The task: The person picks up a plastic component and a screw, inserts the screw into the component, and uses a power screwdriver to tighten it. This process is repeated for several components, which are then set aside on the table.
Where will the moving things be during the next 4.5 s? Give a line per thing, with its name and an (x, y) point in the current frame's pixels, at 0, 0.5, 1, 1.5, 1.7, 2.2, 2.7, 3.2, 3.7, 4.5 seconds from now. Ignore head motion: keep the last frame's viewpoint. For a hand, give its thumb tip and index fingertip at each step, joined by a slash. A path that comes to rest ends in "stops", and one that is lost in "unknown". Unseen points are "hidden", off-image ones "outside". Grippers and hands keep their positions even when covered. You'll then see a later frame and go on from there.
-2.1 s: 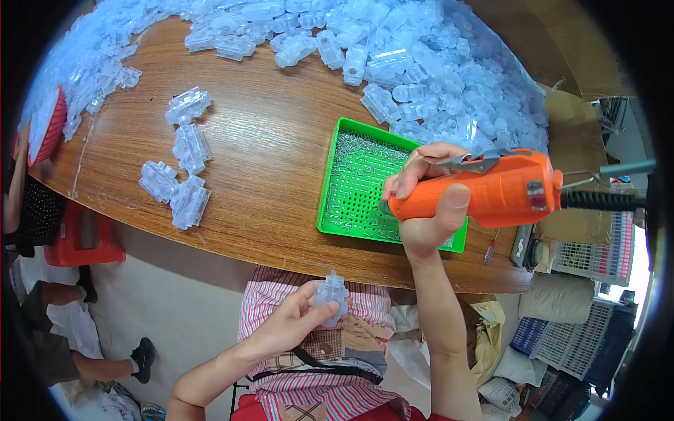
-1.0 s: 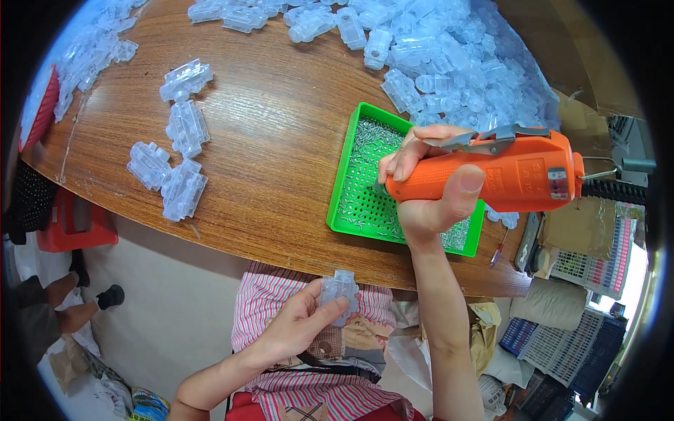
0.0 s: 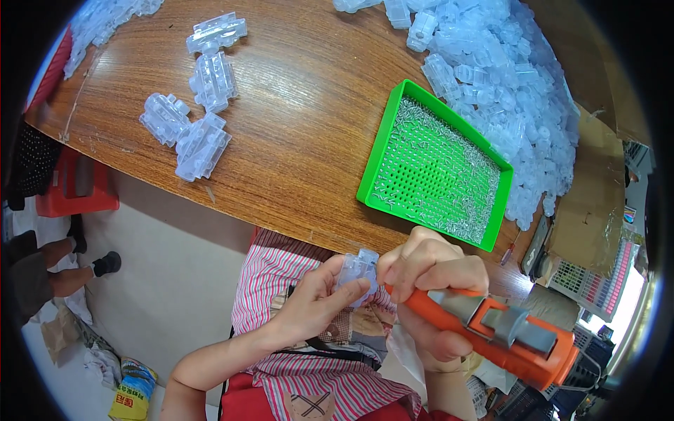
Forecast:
orange electric screwdriver: (484, 328) (541, 281) (522, 182) (530, 198) (534, 310) (474, 328) (486, 321) (523, 178) (522, 182) (502, 325)
clear plastic component: (358, 275) (356, 282) (359, 290) (365, 270) (363, 269) (357, 269) (360, 266) (354, 286) (359, 278) (360, 269)
left hand: (364, 284)/(369, 272) (361, 284)/(363, 270) (356, 300)/(351, 279) (364, 281)/(351, 264) (364, 280)/(347, 262) (361, 279)/(345, 262) (365, 277)/(346, 260) (356, 302)/(343, 280) (361, 294)/(348, 278) (363, 282)/(349, 267)
right hand: (453, 376)/(423, 283) (554, 334)/(523, 217) (529, 186)/(471, 117) (549, 217)/(485, 125) (553, 367)/(542, 250) (464, 383)/(424, 285) (472, 375)/(440, 261) (535, 186)/(468, 109) (524, 181)/(475, 117) (503, 379)/(482, 273)

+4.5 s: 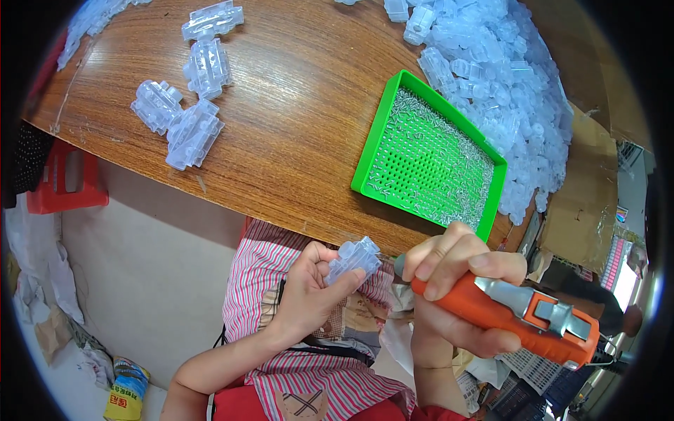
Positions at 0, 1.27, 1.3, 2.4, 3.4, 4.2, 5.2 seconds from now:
orange electric screwdriver: (505, 314) (569, 233) (569, 230) (537, 156) (519, 325) (500, 309) (524, 164)
clear plastic component: (354, 260) (324, 115) stops
clear plastic component: (207, 67) (207, 67) (207, 67) (346, 269) (353, 262) (348, 261) (346, 264)
left hand: (356, 274)/(342, 259) (264, 69)/(217, 48) (241, 58)/(191, 42) (356, 284)/(356, 273) (357, 274)/(354, 264) (350, 274)/(339, 258) (350, 279)/(349, 254)
right hand: (507, 370)/(484, 260) (578, 247)/(535, 170) (581, 242)/(539, 169) (533, 143)/(483, 101) (521, 381)/(498, 279) (478, 344)/(428, 249) (535, 161)/(482, 107)

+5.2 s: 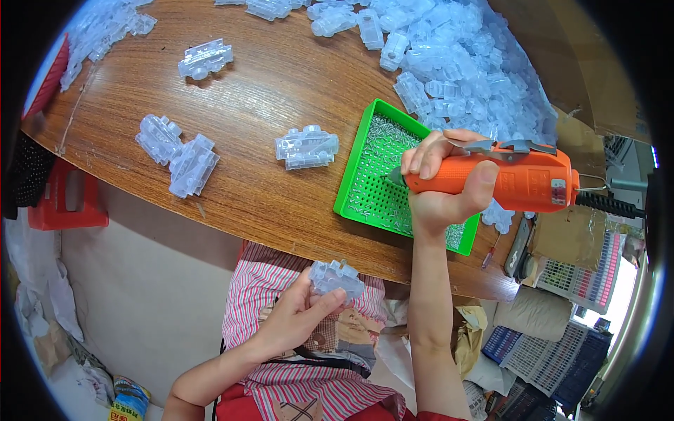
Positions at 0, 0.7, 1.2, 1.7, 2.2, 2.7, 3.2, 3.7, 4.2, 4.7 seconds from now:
orange electric screwdriver: (490, 177) (457, 318) (443, 334) (495, 170) (487, 170) (477, 328) (446, 325) (549, 273) (548, 231) (541, 228)
clear plastic component: (336, 281) (337, 274) (336, 272) (341, 294) (338, 284) (343, 279) (343, 280) (307, 273) (304, 109) (304, 107)
left hand: (339, 293)/(338, 271) (343, 284)/(336, 272) (343, 286)/(335, 271) (343, 294)/(346, 291) (341, 285)/(347, 285) (341, 281)/(348, 278) (342, 284)/(347, 277) (312, 268)/(302, 251) (296, 84)/(288, 78) (209, 81)/(210, 43)
right hand: (499, 173)/(449, 128) (459, 361)/(414, 276) (405, 371)/(381, 283) (505, 164)/(452, 117) (491, 163)/(438, 121) (486, 376)/(448, 285) (426, 370)/(400, 285) (570, 285)/(535, 204) (549, 223)/(518, 178) (540, 222)/(512, 176)

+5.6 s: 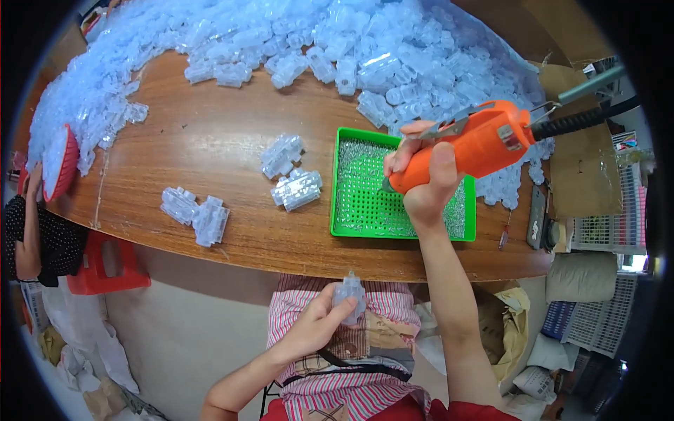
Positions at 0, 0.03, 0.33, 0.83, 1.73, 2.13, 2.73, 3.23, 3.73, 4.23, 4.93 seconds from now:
orange electric screwdriver: (463, 151) (462, 152) (454, 149) (477, 175) (443, 301) (417, 312) (464, 153) (449, 154) (480, 174) (436, 302) (413, 304)
clear plastic component: (349, 299) (351, 299) (354, 293) (354, 290) (357, 290) (356, 287) (352, 301) (357, 300) (354, 285) stops
left hand: (352, 300)/(358, 293) (353, 299)/(359, 292) (355, 292)/(362, 287) (355, 293)/(360, 284) (358, 292)/(364, 288) (359, 290)/(361, 286) (358, 304)/(361, 292) (359, 307)/(354, 292) (360, 292)/(351, 285) stops
right hand: (444, 145)/(406, 128) (444, 146)/(405, 129) (440, 148)/(399, 132) (488, 182)/(420, 134) (462, 345)/(396, 271) (400, 353)/(376, 283) (470, 152)/(413, 123) (448, 148)/(397, 131) (506, 185)/(430, 128) (443, 352)/(385, 271) (411, 328)/(367, 267)

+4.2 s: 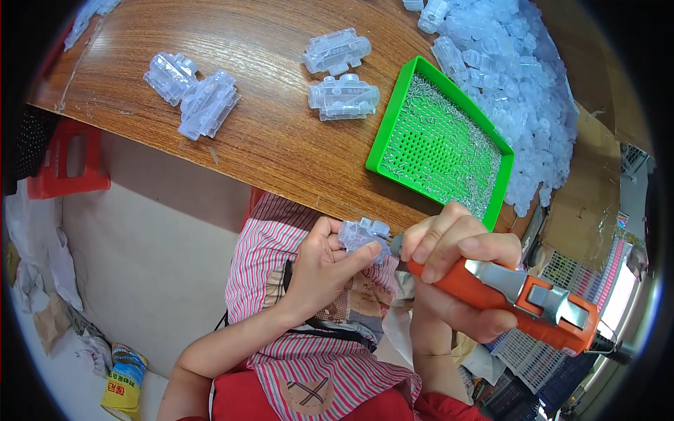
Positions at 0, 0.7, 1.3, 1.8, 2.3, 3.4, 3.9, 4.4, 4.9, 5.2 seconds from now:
orange electric screwdriver: (503, 296) (496, 295) (535, 136) (530, 136) (523, 304) (591, 226) (623, 158) hidden hidden hidden
clear plastic component: (364, 238) (361, 235) (358, 252) (359, 244) (363, 242) (367, 244) (443, 233) (498, 237) (509, 229) (508, 230)
left hand: (368, 247)/(355, 231) (370, 248)/(357, 230) (359, 262)/(350, 237) (361, 256)/(359, 237) (368, 250)/(364, 239) (367, 257)/(370, 233) (434, 265)/(451, 207) (494, 221)/(483, 159) (480, 254)/(506, 166) (485, 256)/(513, 158)
right hand: (503, 354)/(470, 245) (484, 323)/(446, 232) (542, 134)/(482, 80) (528, 125)/(482, 82) (539, 350)/(508, 247) (595, 236)/(559, 130) (552, 133)/(569, 123) (495, 274)/(545, 226) (508, 268)/(547, 211) (501, 263)/(538, 214)

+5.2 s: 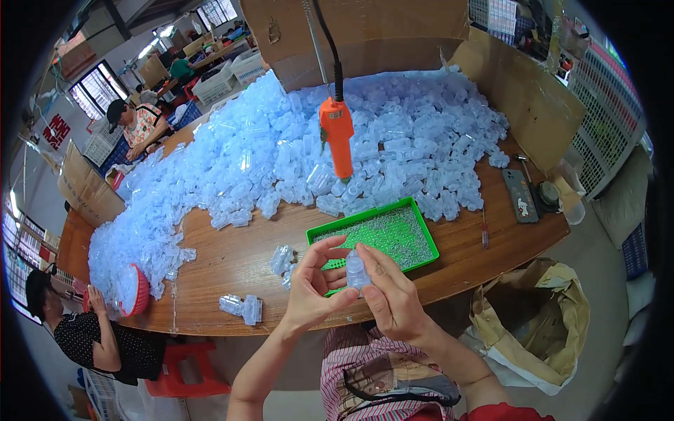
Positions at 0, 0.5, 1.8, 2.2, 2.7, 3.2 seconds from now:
clear plastic component: (288, 278) (288, 278) (288, 278) (288, 278) (286, 261) (401, 325)
clear plastic component: (281, 259) (281, 259) (281, 259) (281, 259) (275, 254) (395, 318)
clear plastic component: (357, 272) (358, 277) (348, 272) (355, 274) (384, 306) (417, 324)
left hand: (358, 293)/(341, 239) (358, 302)/(338, 257) (344, 278)/(338, 254) (286, 264)/(271, 243) (298, 269)/(282, 250) (410, 343)/(407, 314)
right hand: (362, 289)/(362, 248) (372, 280)/(364, 239) (354, 279)/(356, 244) (363, 253)/(341, 259) (383, 284)/(362, 295) (424, 306)/(403, 312)

